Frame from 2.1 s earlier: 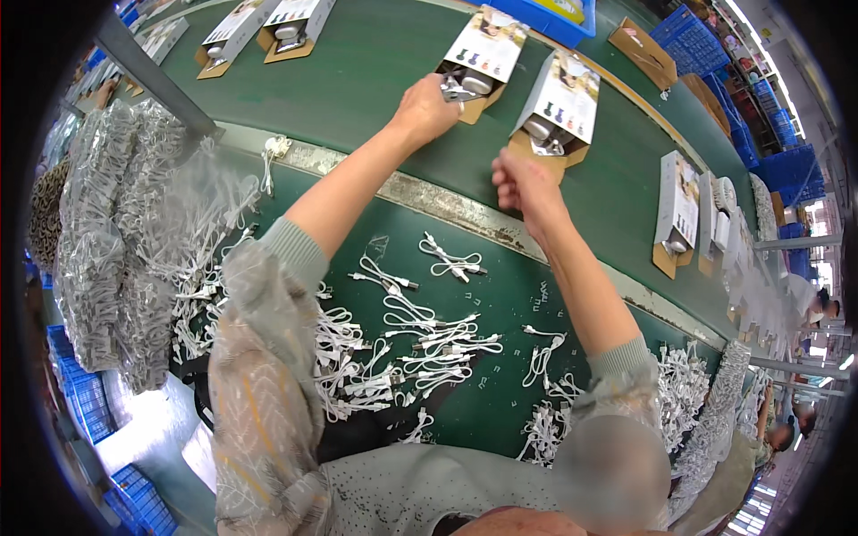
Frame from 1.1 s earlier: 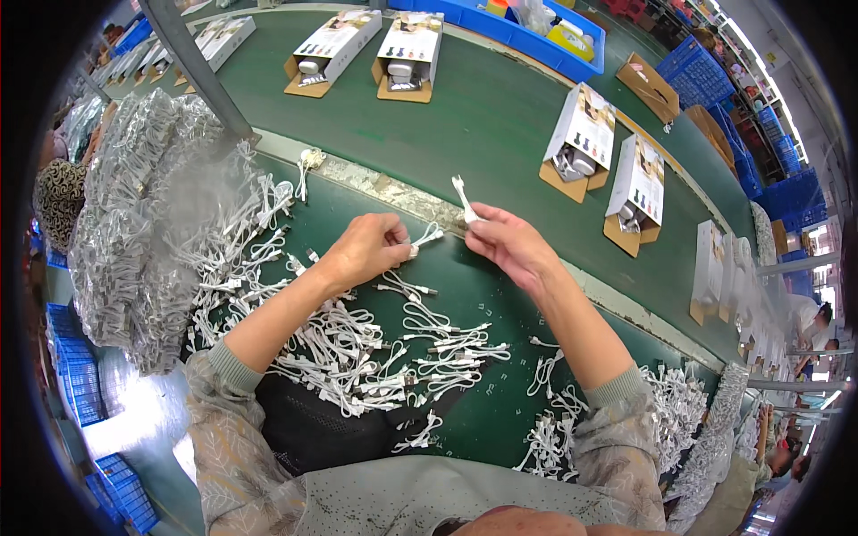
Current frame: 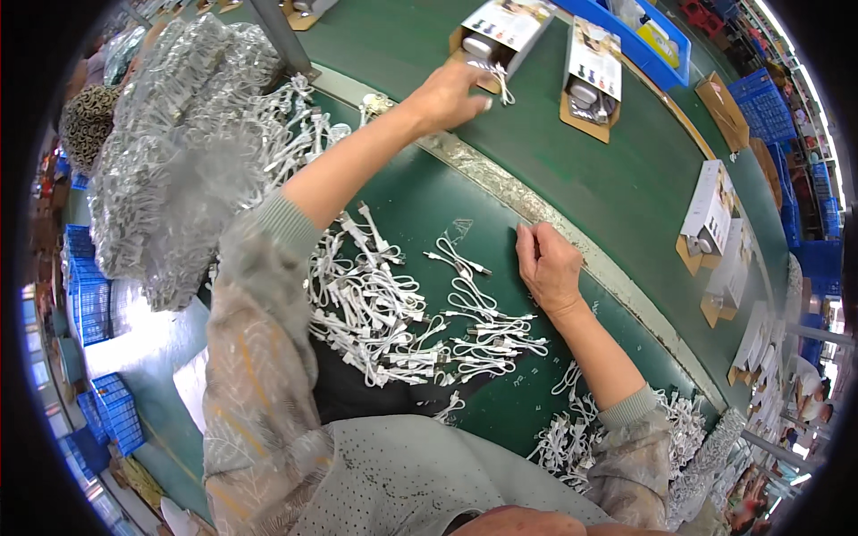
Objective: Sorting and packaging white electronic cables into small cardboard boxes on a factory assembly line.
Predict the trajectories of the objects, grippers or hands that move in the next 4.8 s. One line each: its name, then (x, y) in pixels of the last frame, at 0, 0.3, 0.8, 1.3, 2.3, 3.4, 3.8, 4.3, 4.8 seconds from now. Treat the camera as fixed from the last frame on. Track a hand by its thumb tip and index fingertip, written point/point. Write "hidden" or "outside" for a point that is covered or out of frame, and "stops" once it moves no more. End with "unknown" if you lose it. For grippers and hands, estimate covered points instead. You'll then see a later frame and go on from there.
white coiled cable: (500, 83) (533, 108) (575, 137) hidden hidden hidden hidden hidden hidden
white coiled cable: (363, 128) (363, 128) (363, 128) (363, 128) (450, 234) (427, 238) hidden hidden hidden
white coiled cable: hidden hidden hidden hidden hidden (479, 286) (549, 200) (622, 170) hidden
white coiled cable: hidden hidden hidden hidden hidden hidden (529, 208) (579, 222) (611, 236)
left hand: (480, 97)/(483, 78) (481, 125)/(478, 118) (564, 125)/(555, 127) (613, 167)/(604, 158) (444, 234)/(441, 226) (425, 224)/(412, 189) (379, 137)/(367, 113) stops
right hand: (523, 229)/(534, 243) (518, 233)/(530, 243) (514, 232)/(527, 243) (505, 241)/(518, 233) (523, 227)/(534, 241) (499, 283)/(504, 274) (571, 220)/(566, 220) (623, 174)/(619, 178) (623, 252)/(624, 255)

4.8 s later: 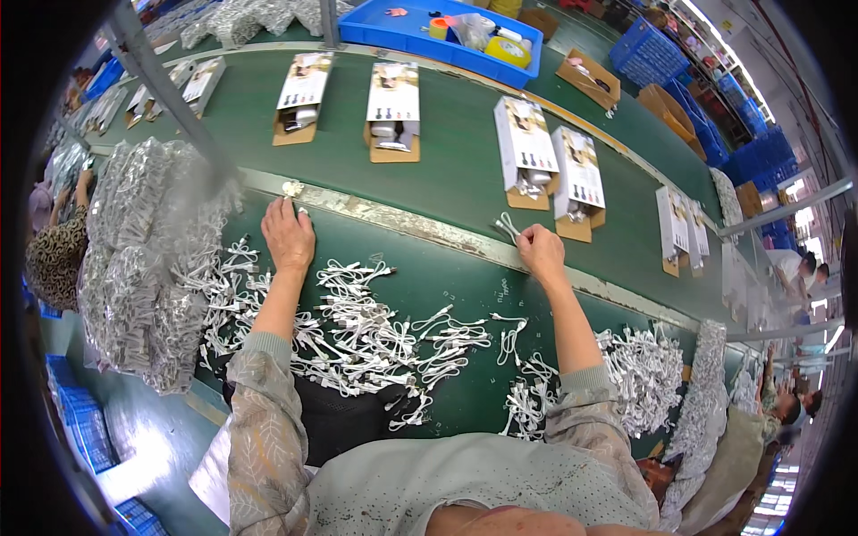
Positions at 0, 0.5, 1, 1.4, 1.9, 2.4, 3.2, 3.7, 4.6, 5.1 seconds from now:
white coiled cable: (508, 226) (442, 145) (488, 161) hidden hidden hidden hidden hidden hidden hidden
white coiled cable: hidden hidden (436, 322) (434, 325) (457, 172) hidden hidden hidden hidden hidden
white coiled cable: hidden hidden hidden hidden (465, 328) (465, 328) (409, 183) (420, 150) hidden hidden
white coiled cable: hidden hidden hidden hidden hidden hidden (439, 325) (439, 325) (378, 174) (390, 133)
right hand: (518, 234)/(522, 236) (444, 150)/(450, 154) (499, 155)/(503, 163) (457, 315)/(453, 303) (473, 190)/(475, 195) (485, 305)/(483, 298) (429, 198)/(433, 201) (428, 157)/(432, 164) (390, 193)/(388, 200) (393, 144)/(392, 151)

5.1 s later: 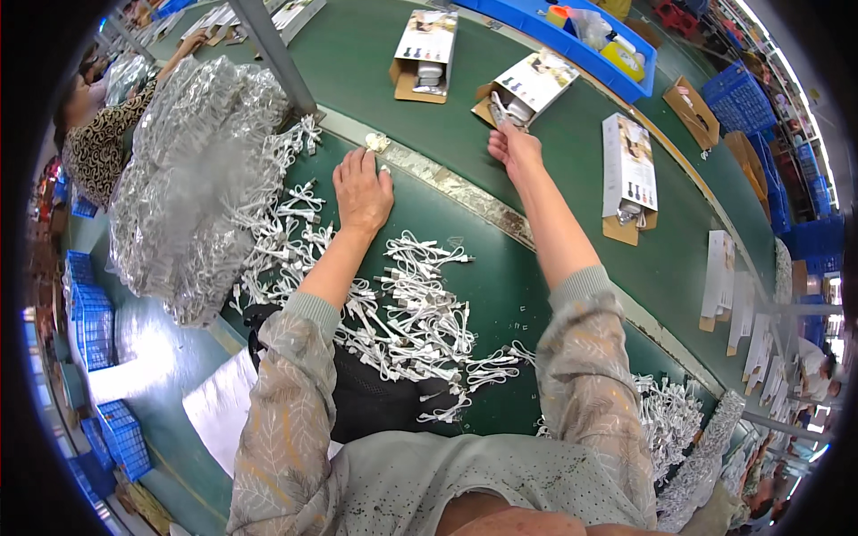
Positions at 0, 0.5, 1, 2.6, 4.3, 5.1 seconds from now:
white coiled cable: (499, 110) (543, 137) (543, 137) hidden hidden hidden
white coiled cable: hidden (451, 256) (500, 130) hidden hidden hidden
right hand: (496, 121)/(492, 128) (480, 263)/(480, 262) (503, 143)/(500, 151) (424, 104)/(418, 108) (473, 210)/(471, 218) (462, 254)/(446, 245)

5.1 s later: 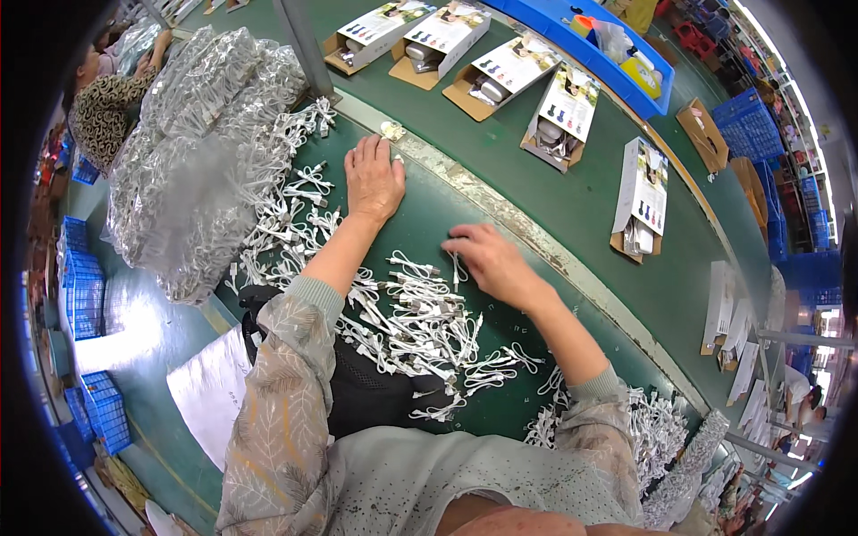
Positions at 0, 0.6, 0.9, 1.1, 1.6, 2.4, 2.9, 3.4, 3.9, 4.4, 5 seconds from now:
white coiled cable: (457, 268) (529, 127) (553, 142) hidden hidden hidden hidden hidden hidden hidden hidden
white coiled cable: hidden (402, 236) (402, 236) (401, 239) (520, 173) hidden hidden hidden hidden hidden hidden
white coiled cable: hidden (388, 235) (388, 235) (388, 235) (388, 235) (497, 223) (558, 218) (636, 245) hidden hidden hidden
white coiled cable: hidden hidden hidden hidden hidden hidden hidden hidden (467, 352) (490, 310) (549, 252)
right hand: (470, 253)/(455, 242) (529, 135)/(527, 138) (457, 169)/(456, 168) (419, 242)/(422, 235) (522, 187)/(517, 195) (407, 243)/(400, 228) (564, 237)/(556, 243) (634, 247)/(645, 254) (483, 358)/(492, 330) (510, 313)/(507, 297) (563, 268)/(556, 257)

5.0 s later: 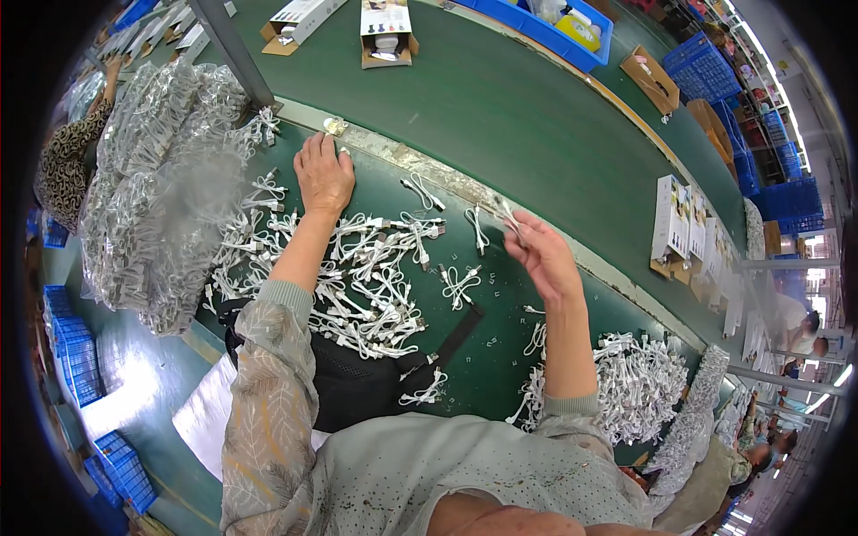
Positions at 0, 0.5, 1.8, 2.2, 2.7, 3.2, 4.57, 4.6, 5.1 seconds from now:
white coiled cable: (504, 213) (452, 89) hidden hidden hidden hidden hidden hidden hidden
white coiled cable: (477, 229) (477, 229) (446, 136) (441, 79) hidden hidden hidden hidden hidden
white coiled cable: (422, 192) (422, 192) (422, 192) (422, 192) (407, 229) (489, 243) hidden hidden hidden
left hand: (341, 154)/(328, 137) (341, 159)/(327, 140) (343, 158)/(330, 139) (345, 159)/(332, 138) (345, 156)/(331, 139) (343, 154)/(329, 138) (337, 145)/(333, 126) (335, 144)/(332, 126) (528, 334)/(525, 311)
right hand: (520, 226)/(512, 217) (460, 104)/(455, 98) (452, 156)/(447, 162) (439, 76)/(441, 80) (416, 265)/(408, 246) (504, 223)/(501, 223) (574, 308)/(575, 308) (565, 318)/(568, 316) (551, 329)/(550, 328)

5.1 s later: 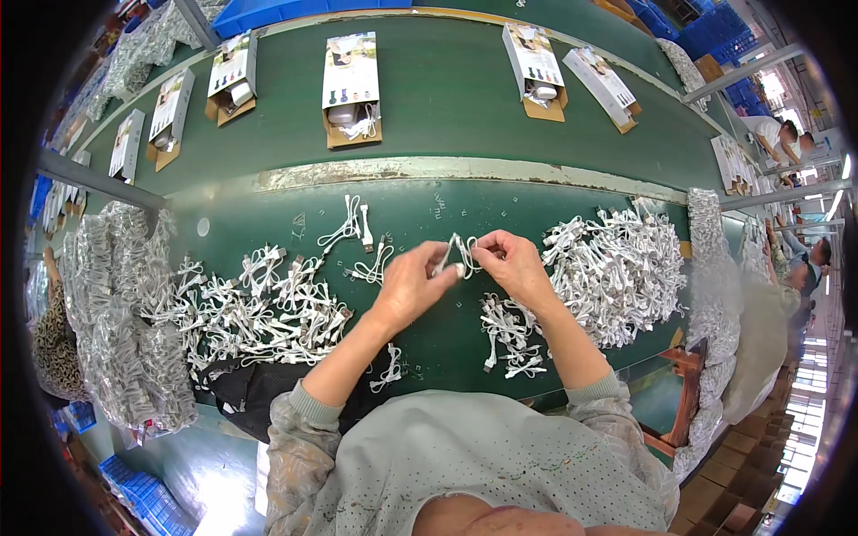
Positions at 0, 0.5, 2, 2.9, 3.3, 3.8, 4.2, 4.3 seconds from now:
white coiled cable: (469, 255) (478, 243) (481, 259) (522, 111) (515, 90) (558, 86) (580, 97) hidden
white coiled cable: (449, 255) (463, 251) (468, 253) (419, 144) (448, 124) (500, 114) hidden hidden
left hand: (450, 269)/(441, 249) (456, 267)/(455, 257) (470, 248)/(475, 246) (408, 149)/(415, 139) (438, 130)/(448, 123) (492, 115)/(500, 111) (508, 114)/(520, 96) (519, 118)/(531, 102)
right hand: (476, 253)/(480, 252) (482, 236)/(481, 237) (486, 267)/(489, 269) (511, 123)/(511, 133) (517, 105)/(518, 112) (550, 83)/(554, 88) (579, 98)/(578, 96) (561, 146)/(559, 142)

